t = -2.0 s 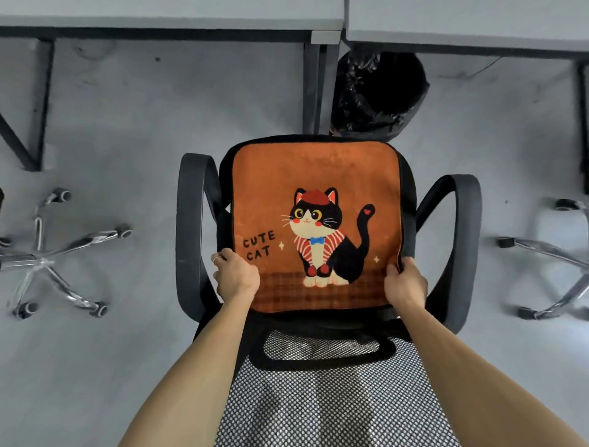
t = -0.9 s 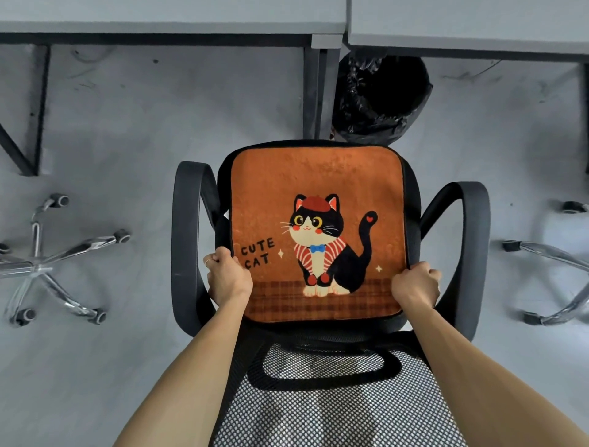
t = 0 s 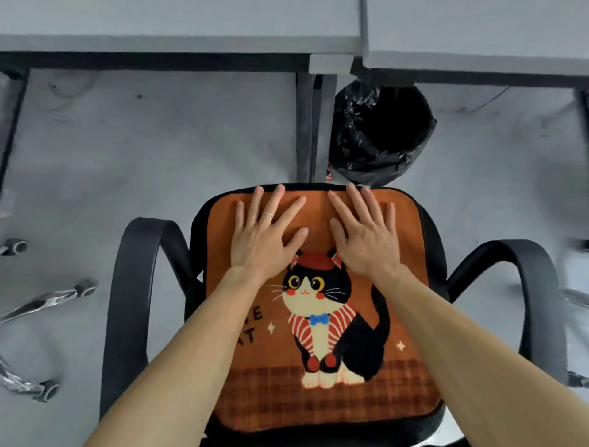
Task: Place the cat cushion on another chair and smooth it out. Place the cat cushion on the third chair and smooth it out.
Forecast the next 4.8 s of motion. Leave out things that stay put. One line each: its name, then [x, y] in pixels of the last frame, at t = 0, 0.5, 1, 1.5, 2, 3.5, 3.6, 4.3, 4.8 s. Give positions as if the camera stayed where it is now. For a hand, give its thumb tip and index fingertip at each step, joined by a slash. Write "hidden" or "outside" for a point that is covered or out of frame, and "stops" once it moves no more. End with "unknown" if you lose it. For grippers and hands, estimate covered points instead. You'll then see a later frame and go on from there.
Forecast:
left hand: [303, 229]/[297, 195] [287, 243]/[273, 207] [297, 427]/[269, 327] [295, 414]/[273, 314] [314, 421]/[290, 327] [245, 343]/[215, 311] [258, 340]/[224, 308] outside unknown
right hand: [335, 220]/[337, 192] [372, 229]/[401, 209] [363, 370]/[418, 339] [347, 356]/[406, 320] [326, 400]/[375, 327] [412, 389]/[435, 343] [405, 390]/[430, 341] outside unknown

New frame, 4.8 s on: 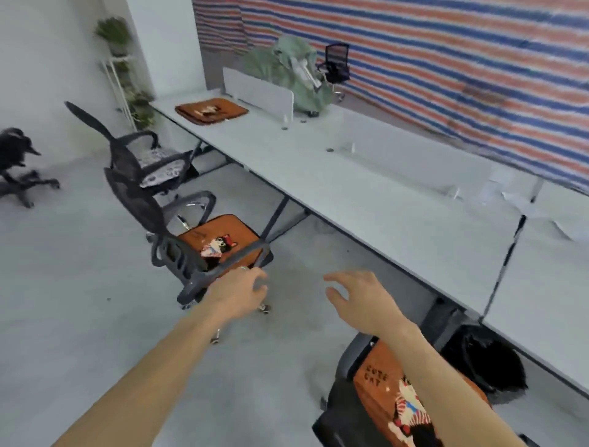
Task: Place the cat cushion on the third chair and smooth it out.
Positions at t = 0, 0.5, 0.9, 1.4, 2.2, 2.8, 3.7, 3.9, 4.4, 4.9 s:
orange cat cushion: [212, 110] [212, 110] [212, 110] [212, 110] [212, 110] [211, 109] [207, 91] [198, 86] [158, 126] [133, 163]
left hand: [266, 286]/[265, 273] [90, 180]/[97, 165] [67, 137]/[73, 125] [74, 106]/[80, 97] [139, 99]/[146, 95] [190, 116]/[192, 114] [168, 93]/[169, 96] [160, 80]/[163, 90] [150, 113]/[155, 115] [156, 136]/[173, 134]
right hand: [329, 287]/[323, 276] [167, 192]/[172, 184] [136, 142]/[141, 139] [117, 100]/[123, 98] [168, 99]/[178, 101] [210, 111]/[219, 117] [207, 90]/[213, 83] [198, 89]/[202, 81] [147, 121]/[158, 113] [89, 187]/[113, 186]

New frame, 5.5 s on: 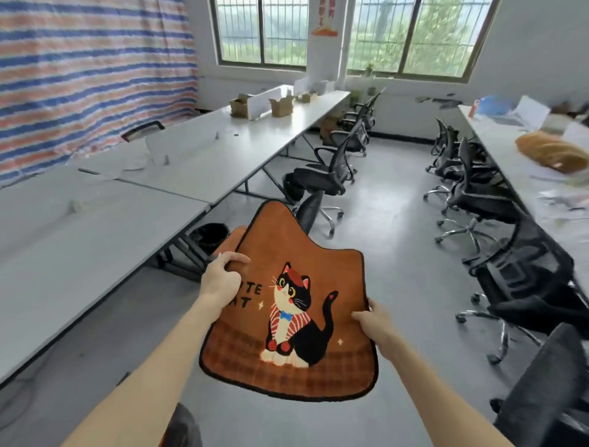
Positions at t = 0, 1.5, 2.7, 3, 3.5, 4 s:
orange cat cushion: [293, 309] [363, 132] [343, 133] [335, 142] [319, 167] [321, 172]
left hand: [230, 281]/[249, 261] [332, 137]/[329, 139] [324, 145]/[324, 147] [317, 151]/[315, 155] [314, 177]/[312, 179] [315, 181]/[312, 183]
right hand: [352, 311]/[356, 299] [389, 132]/[389, 131] [345, 124]/[343, 124] [335, 134]/[333, 135] [326, 161]/[323, 161] [327, 164]/[326, 165]

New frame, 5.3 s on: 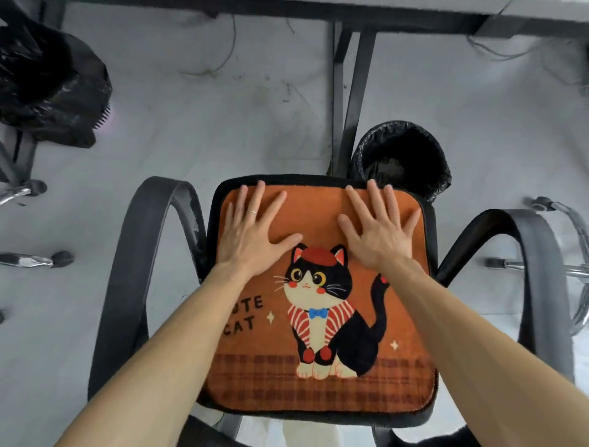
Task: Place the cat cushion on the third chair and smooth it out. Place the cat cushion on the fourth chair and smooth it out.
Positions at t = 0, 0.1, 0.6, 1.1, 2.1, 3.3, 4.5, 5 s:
left hand: [300, 235]/[282, 189] [296, 240]/[274, 192] [294, 310]/[285, 261] [260, 413]/[297, 321] [214, 315]/[206, 314] [214, 311]/[201, 288] unknown
right hand: [343, 214]/[353, 186] [354, 219]/[378, 191] [353, 289]/[378, 258] [358, 321]/[402, 315] [432, 337]/[441, 338] [432, 329]/[437, 326] unknown

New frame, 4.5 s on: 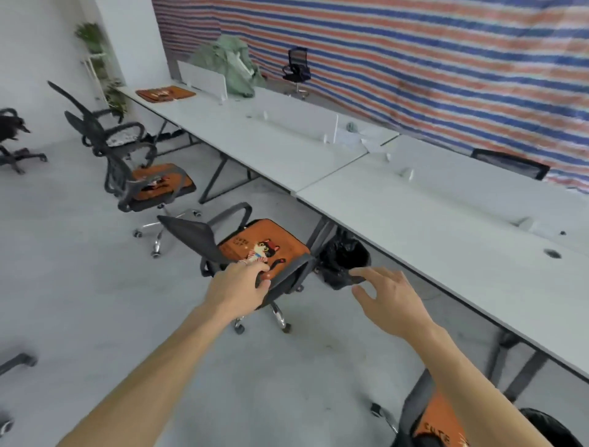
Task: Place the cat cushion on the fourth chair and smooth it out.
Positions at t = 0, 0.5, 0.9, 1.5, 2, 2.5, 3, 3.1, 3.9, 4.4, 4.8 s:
orange cat cushion: [166, 93] [166, 93] [166, 93] [166, 93] [166, 93] [166, 93] [166, 93] [166, 93] [166, 93] [164, 90] [154, 87]
left hand: [268, 278]/[268, 266] [113, 183]/[116, 173] [56, 120]/[59, 112] [14, 84]/[16, 76] [16, 75]/[18, 70] [37, 79]/[40, 75] [76, 73]/[82, 71] [86, 75]/[92, 72] [154, 95]/[159, 94] [156, 87]/[155, 89] [144, 79]/[145, 81]
right hand: [357, 284]/[350, 269] [192, 182]/[192, 173] [129, 118]/[128, 113] [67, 78]/[71, 73] [63, 78]/[68, 76] [68, 73]/[74, 72] [100, 72]/[108, 72] [112, 76]/[120, 77] [163, 100]/[172, 100] [164, 101]/[173, 101] [169, 84]/[166, 94]

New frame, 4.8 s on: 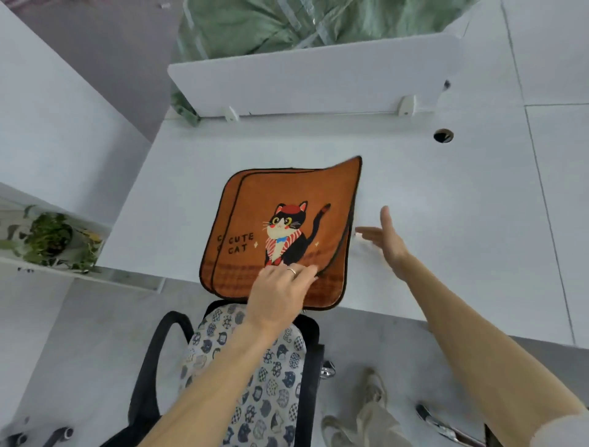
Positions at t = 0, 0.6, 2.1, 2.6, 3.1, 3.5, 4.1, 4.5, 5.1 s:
orange cat cushion: [283, 232] [323, 265] outside hidden hidden hidden hidden hidden hidden
left hand: [313, 273]/[311, 268] [280, 290]/[256, 275] outside unknown
right hand: [378, 207]/[353, 233] [392, 283]/[390, 267] outside unknown

